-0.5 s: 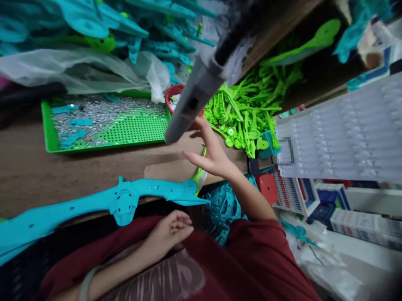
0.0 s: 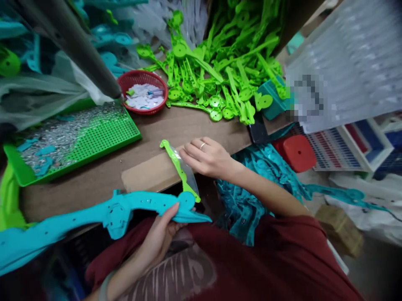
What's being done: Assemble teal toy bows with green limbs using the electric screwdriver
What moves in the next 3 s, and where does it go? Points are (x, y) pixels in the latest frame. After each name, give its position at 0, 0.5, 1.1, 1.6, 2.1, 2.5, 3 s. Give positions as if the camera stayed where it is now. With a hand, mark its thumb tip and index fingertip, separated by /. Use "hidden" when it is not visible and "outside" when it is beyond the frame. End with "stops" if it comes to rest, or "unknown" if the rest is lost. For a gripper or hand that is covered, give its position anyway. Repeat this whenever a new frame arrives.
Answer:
grey electric screwdriver: (72, 42) (72, 42) (72, 42) (72, 42) (27, 27) (84, 46) (91, 70)
teal toy bow with green limbs: (117, 214) (103, 208) (94, 214) (75, 212) (47, 223) (47, 223) (73, 210)
left hand: (177, 203)/(186, 203) (160, 194)/(170, 192) (165, 202)/(166, 195) (179, 200)/(187, 204) (111, 134)/(118, 129) (125, 157)/(130, 157) (153, 212)/(163, 204)
right hand: (188, 161)/(184, 158) (184, 224)/(183, 201) (177, 180)/(167, 183) (170, 188)/(168, 173) (34, 74)/(46, 60) (63, 70)/(71, 47) (73, 95)/(81, 69)

